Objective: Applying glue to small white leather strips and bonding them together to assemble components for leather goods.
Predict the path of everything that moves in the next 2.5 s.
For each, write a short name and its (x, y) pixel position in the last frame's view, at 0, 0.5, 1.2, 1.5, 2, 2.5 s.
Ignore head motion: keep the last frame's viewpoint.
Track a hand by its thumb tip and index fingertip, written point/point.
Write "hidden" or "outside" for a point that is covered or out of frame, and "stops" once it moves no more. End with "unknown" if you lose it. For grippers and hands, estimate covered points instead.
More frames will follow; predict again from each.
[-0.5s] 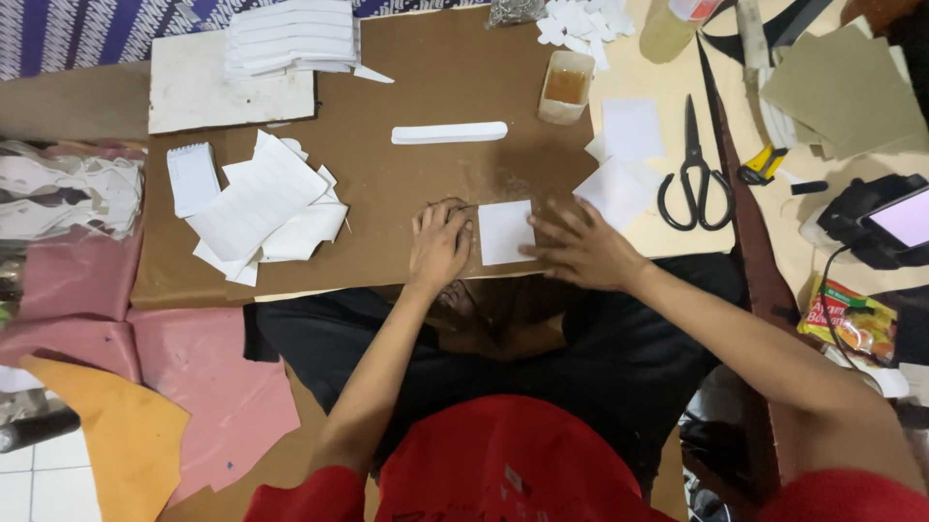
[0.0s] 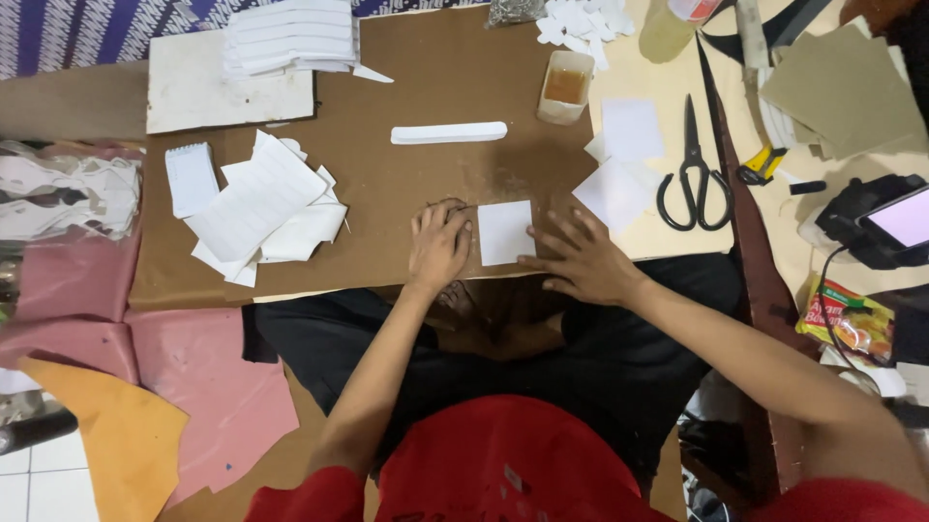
right hand: (540, 287)/(520, 260) (530, 243)/(518, 210) (552, 93)/(573, 71) (566, 87)/(577, 82) (537, 171)/(538, 152) (502, 248)/(521, 206)

